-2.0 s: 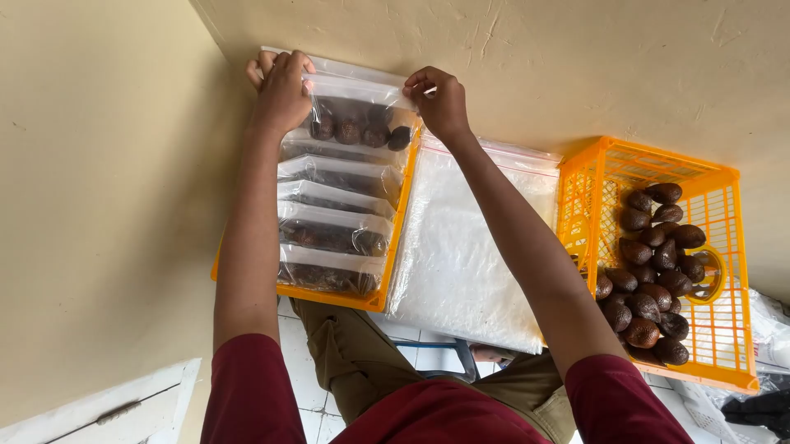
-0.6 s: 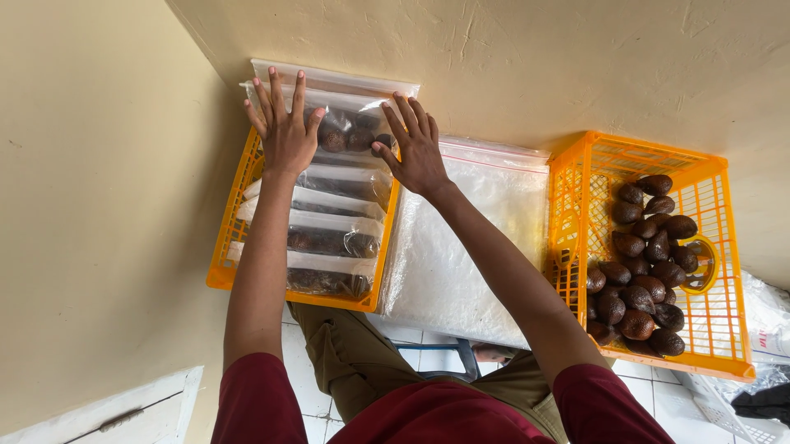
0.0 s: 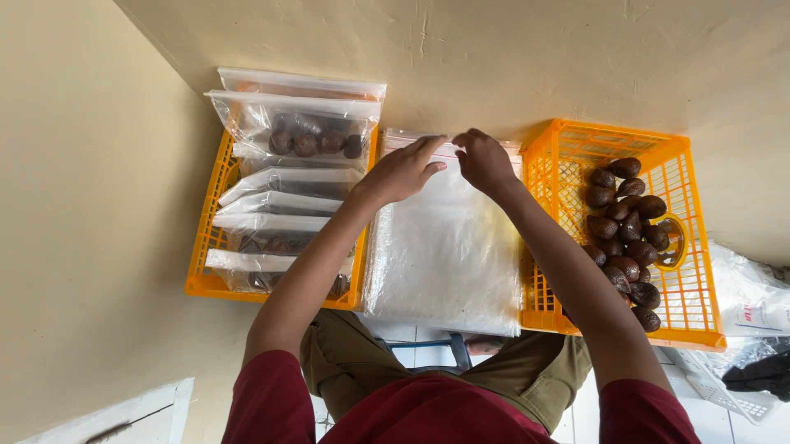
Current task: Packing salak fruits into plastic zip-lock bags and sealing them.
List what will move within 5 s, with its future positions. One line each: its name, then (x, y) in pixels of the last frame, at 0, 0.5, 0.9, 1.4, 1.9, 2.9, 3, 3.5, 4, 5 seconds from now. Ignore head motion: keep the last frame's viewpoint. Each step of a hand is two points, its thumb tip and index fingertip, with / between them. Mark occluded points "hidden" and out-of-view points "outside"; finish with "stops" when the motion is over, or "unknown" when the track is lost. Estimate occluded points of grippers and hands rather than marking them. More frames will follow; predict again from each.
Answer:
empty clear zip-lock bag with red line: (446, 234) (450, 236) (451, 236) (453, 234) (456, 230) (465, 242) (464, 244) (466, 243) (468, 245) (471, 238)
left hand: (444, 165)/(449, 140) (430, 185)/(439, 154) (424, 184)/(441, 154) (428, 181)/(451, 158) (417, 164)/(425, 153) (413, 210)/(421, 199) (415, 216)/(419, 204) (416, 187)/(417, 188) (408, 187)/(410, 174) (413, 187)/(425, 166)
right hand: (457, 155)/(454, 147) (486, 193)/(488, 163) (494, 191)/(492, 169) (511, 189)/(493, 167) (509, 176)/(508, 179) (534, 210)/(541, 200) (532, 217)/(543, 206) (539, 186)/(541, 184) (549, 198)/(541, 188) (541, 205)/(532, 180)

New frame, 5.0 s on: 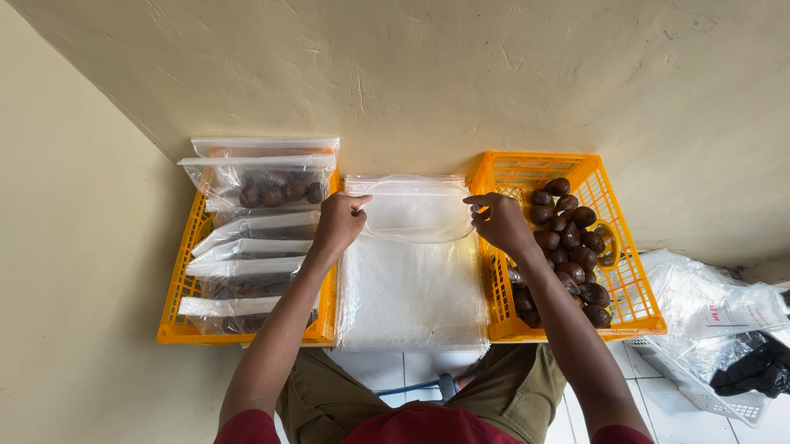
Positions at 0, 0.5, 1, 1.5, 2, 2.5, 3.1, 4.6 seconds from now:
left hand: (365, 216)/(373, 197) (358, 222)/(364, 197) (351, 222)/(354, 196) (351, 223)/(353, 197) (362, 198)/(353, 192) (356, 208)/(352, 204) (363, 210)/(375, 209) (367, 215)/(371, 192)
right hand: (476, 219)/(465, 199) (473, 227)/(468, 202) (491, 227)/(490, 204) (501, 224)/(498, 202) (489, 228)/(490, 207) (488, 209)/(495, 202) (493, 203)/(486, 194) (493, 216)/(495, 189)

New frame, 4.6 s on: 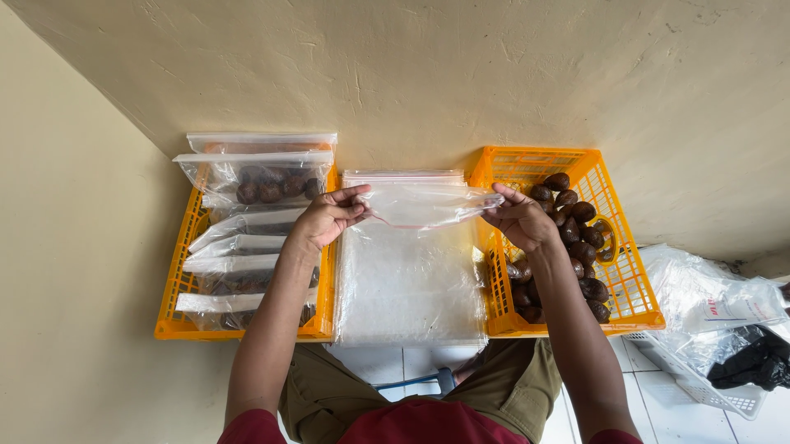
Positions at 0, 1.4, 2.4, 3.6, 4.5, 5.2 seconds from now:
left hand: (365, 211)/(369, 188) (360, 204)/(367, 187) (370, 211)/(378, 206) (365, 209)/(366, 191) (370, 215)/(369, 188) (339, 222)/(343, 196)
right hand: (492, 211)/(494, 185) (487, 209)/(481, 216) (485, 212)/(488, 183) (494, 211)/(488, 189) (484, 211)/(480, 185) (523, 222)/(517, 197)

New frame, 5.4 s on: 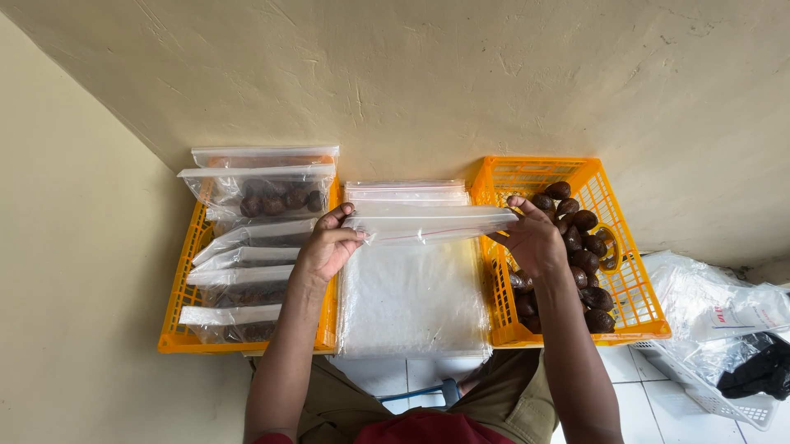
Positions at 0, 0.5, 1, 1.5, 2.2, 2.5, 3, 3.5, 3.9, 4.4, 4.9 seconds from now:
left hand: (361, 238)/(351, 210) (368, 207)/(359, 206) (365, 219)/(362, 207) (373, 228)/(381, 227) (364, 222)/(371, 211) (370, 237)/(373, 218) (367, 239)/(373, 209) (357, 224)/(363, 200) (367, 246)/(366, 213) (355, 216)/(353, 209) (363, 230)/(375, 208)
right hand: (516, 227)/(512, 204) (488, 226)/(496, 210) (500, 217)/(497, 222) (494, 214)/(488, 201) (482, 222)/(481, 197) (487, 232)/(480, 201) (480, 235)/(475, 204) (494, 238)/(492, 208) (505, 230)/(505, 202) (495, 237)/(500, 221) (501, 215)/(486, 220)

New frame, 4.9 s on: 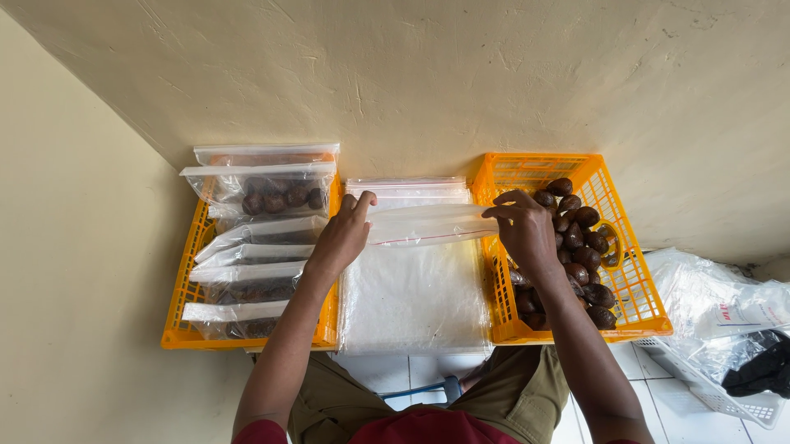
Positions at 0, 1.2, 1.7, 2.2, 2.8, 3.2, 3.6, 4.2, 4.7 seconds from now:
left hand: (362, 227)/(374, 205) (365, 231)/(372, 216) (359, 228)/(363, 214) (370, 238)/(377, 207) (345, 234)/(357, 204) (357, 233)/(358, 204) (354, 211)/(349, 201) (374, 236)/(394, 226) (364, 234)/(370, 219)
right hand: (500, 211)/(485, 216) (493, 223)/(490, 202) (485, 236)/(482, 208) (491, 237)/(487, 204) (511, 236)/(517, 215) (486, 235)/(491, 208) (481, 235)/(481, 224) (491, 224)/(485, 211) (488, 235)/(476, 217)

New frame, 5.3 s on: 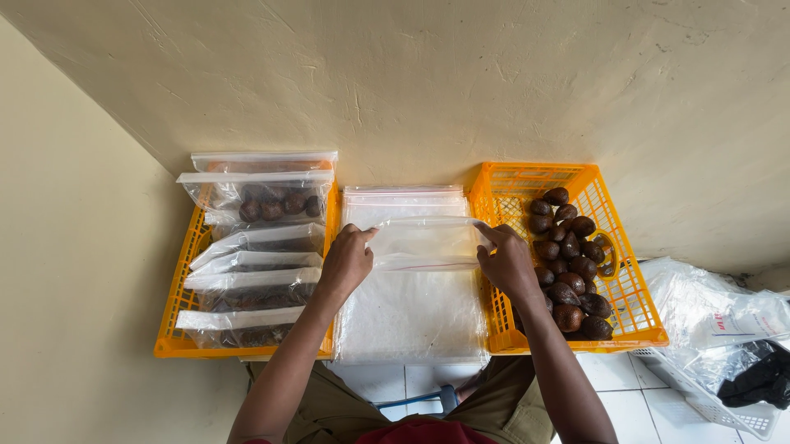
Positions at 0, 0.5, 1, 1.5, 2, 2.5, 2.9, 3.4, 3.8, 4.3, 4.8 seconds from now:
left hand: (367, 249)/(375, 231) (371, 251)/(374, 222) (337, 242)/(346, 215) (358, 223)/(346, 208) (376, 253)/(392, 236) (363, 238)/(369, 233) (369, 243)/(369, 228) (367, 243)/(367, 226) (367, 243)/(371, 219) (342, 243)/(353, 215) (357, 224)/(343, 209)
right hand: (481, 248)/(478, 222) (483, 253)/(480, 221) (514, 247)/(500, 214) (487, 240)/(490, 231) (488, 228)/(487, 217) (489, 244)/(473, 237) (481, 247)/(479, 226) (483, 248)/(482, 222) (483, 254)/(478, 219) (516, 245)/(504, 215) (480, 248)/(491, 230)

